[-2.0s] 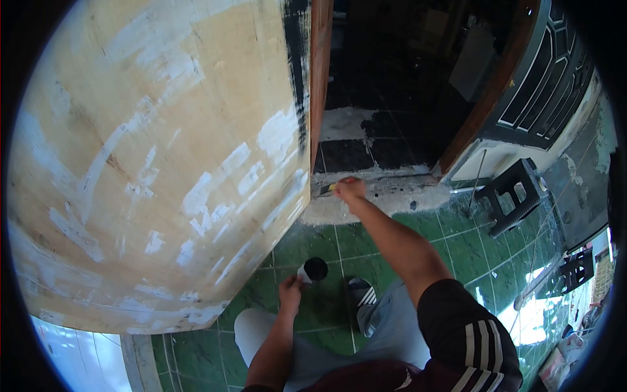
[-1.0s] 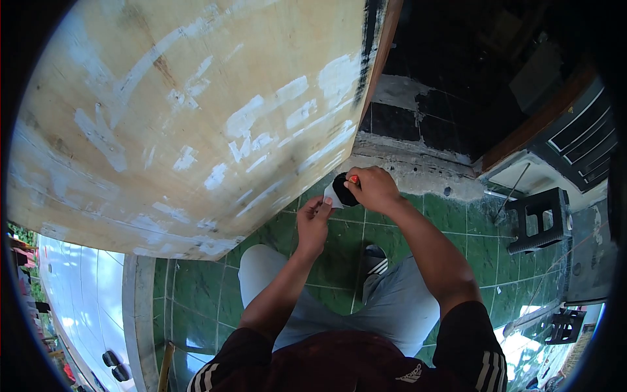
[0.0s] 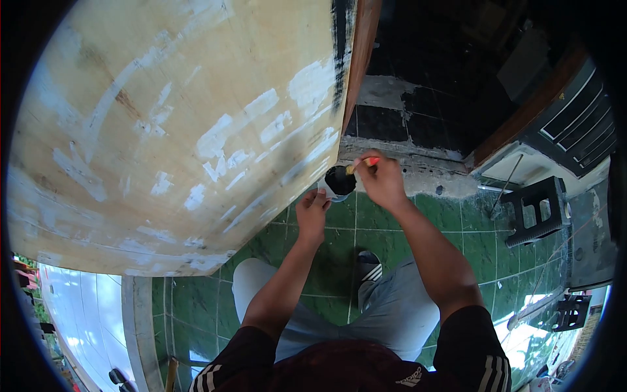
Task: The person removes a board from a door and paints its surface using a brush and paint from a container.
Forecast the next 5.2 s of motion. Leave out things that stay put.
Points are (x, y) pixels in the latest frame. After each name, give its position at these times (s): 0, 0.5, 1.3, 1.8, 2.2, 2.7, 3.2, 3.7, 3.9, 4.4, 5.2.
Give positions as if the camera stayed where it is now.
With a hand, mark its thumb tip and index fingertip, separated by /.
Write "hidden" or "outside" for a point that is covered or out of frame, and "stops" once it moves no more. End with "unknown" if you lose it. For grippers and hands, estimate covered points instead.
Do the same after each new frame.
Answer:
paintbrush with yellow, red-tipped handle: (357, 167) (391, 106) (372, 96) (366, 84) outside (387, 5) (365, 90) (372, 50) (361, 100) (366, 110) (360, 112)
small can of black paint: (339, 182) (346, 131) (337, 146) (338, 144) (327, 148) (337, 144) (341, 147) (348, 146) (340, 149) (339, 160) (334, 164)
left hand: (321, 189)/(325, 190) (325, 135)/(327, 135) (313, 147)/(317, 151) (310, 148)/(315, 150) (300, 152)/(306, 155) (312, 147)/(317, 150) (315, 150)/(320, 153) (322, 150)/(327, 154) (314, 154)/(318, 156) (313, 166)/(317, 167) (309, 170)/(314, 171)
right hand: (357, 163)/(362, 165) (401, 105)/(396, 106) (378, 90)/(373, 92) (378, 79)/(374, 79) outside (396, 4)/(388, 4) (370, 83)/(368, 87) (377, 51)/(371, 51) (368, 99)/(365, 100) (371, 107)/(367, 104) (366, 111)/(364, 110)

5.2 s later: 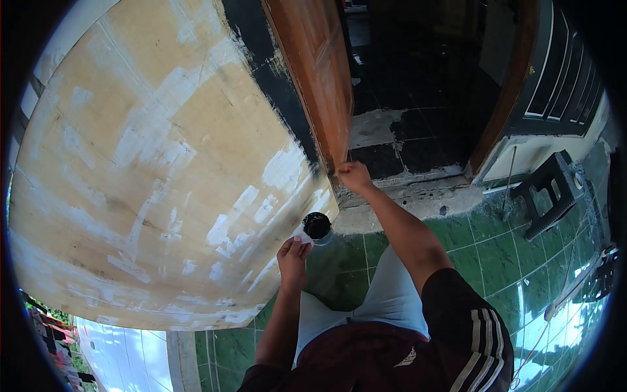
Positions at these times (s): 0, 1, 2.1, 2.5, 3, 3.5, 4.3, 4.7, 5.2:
paintbrush with yellow, red-tipped handle: (334, 173) (290, 48) (320, 124) (342, 184) (308, 225) (308, 222) (270, 99) (271, 106) (319, 179)
small can of black paint: (316, 228) (314, 221) (318, 227) (310, 231) (307, 231) (300, 224) (306, 223) (307, 231) (308, 233)
right hand: (339, 172)/(338, 170) (289, 41)/(287, 48) (318, 124)/(316, 120) (340, 182)/(341, 183) (305, 226)/(312, 222) (307, 223)/(309, 217) (280, 109)/(279, 96) (274, 108)/(274, 104) (320, 178)/(319, 176)

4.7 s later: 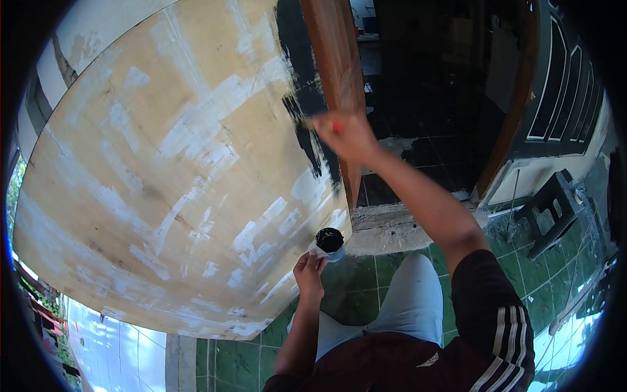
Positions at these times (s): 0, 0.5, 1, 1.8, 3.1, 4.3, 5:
paintbrush with yellow, red-tipped handle: (315, 122) (344, 195) (343, 189) (338, 180) (332, 194) (311, 91) (318, 39)
right hand: (318, 125)/(317, 122) (346, 194)/(344, 192) (347, 194)/(343, 188) (343, 182)/(343, 182) (335, 195)/(333, 193) (317, 99)/(313, 92) (326, 46)/(325, 39)

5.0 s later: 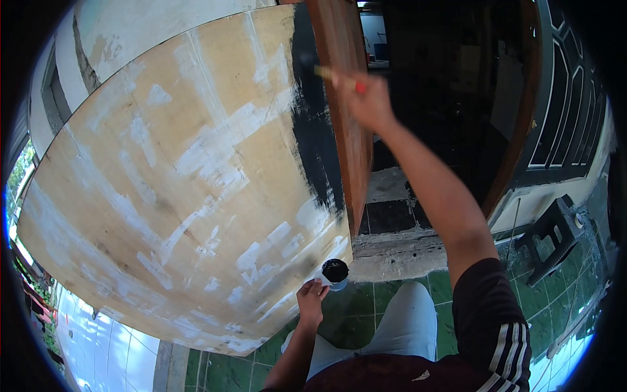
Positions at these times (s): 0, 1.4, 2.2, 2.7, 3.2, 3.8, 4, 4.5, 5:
paintbrush with yellow, red-tipped handle: (330, 74) (322, 14) (315, 6) (346, 227) (329, 201) (315, 120) (338, 213) (341, 149) (353, 174)
small can of black paint: (335, 273) (337, 275) (336, 277) (327, 281) (327, 287) (323, 288) stops
left hand: (317, 279)/(322, 282) (319, 284)/(322, 284) (319, 284)/(323, 284) (310, 288)/(315, 288) (309, 293)/(314, 294) (305, 295)/(311, 295) (303, 297)/(308, 297) stops
right hand: (337, 82)/(336, 74) (323, 15)/(324, 11) (319, 9)/outside (351, 229)/(350, 229) (333, 207)/(330, 204) (323, 132)/(321, 125) (342, 217)/(341, 213) (344, 158)/(343, 151) (355, 179)/(351, 171)

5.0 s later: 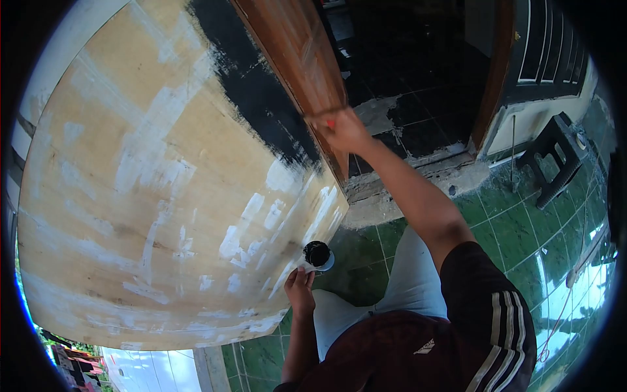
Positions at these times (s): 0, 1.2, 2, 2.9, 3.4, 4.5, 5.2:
paintbrush with yellow, red-tipped handle: (313, 121) (334, 234) (314, 160) (288, 66) (306, 75) (275, 3) outside
small can of black paint: (316, 256) (331, 236) (321, 229) (316, 247) stops
left hand: (300, 269)/(304, 266) (319, 251)/(324, 247) (307, 245)/(312, 243) (301, 260)/(308, 258) stops
right hand: (317, 126)/(310, 118) (336, 236)/(337, 232) (325, 163)/(324, 155) (296, 62)/(294, 58) (313, 69)/(310, 67) (283, 3)/outside outside

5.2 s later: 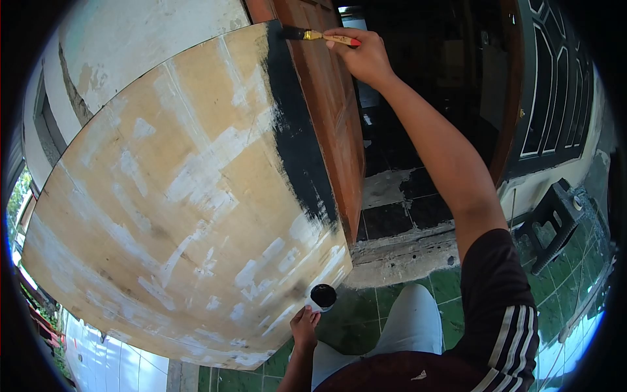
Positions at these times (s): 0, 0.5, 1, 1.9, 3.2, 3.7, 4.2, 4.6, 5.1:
paintbrush with yellow, red-tipped handle: (319, 36) (347, 209) (348, 191) (326, 99) (334, 113) (329, 97) (332, 109) (335, 125) (336, 121)
right hand: (330, 43)/(328, 37) (353, 208)/(353, 206) (351, 192)/(348, 186) (330, 103)/(326, 103) (352, 123)/(340, 117) (346, 101)/(333, 98) (346, 116)/(335, 112) (350, 129)/(341, 125) (349, 132)/(340, 128)

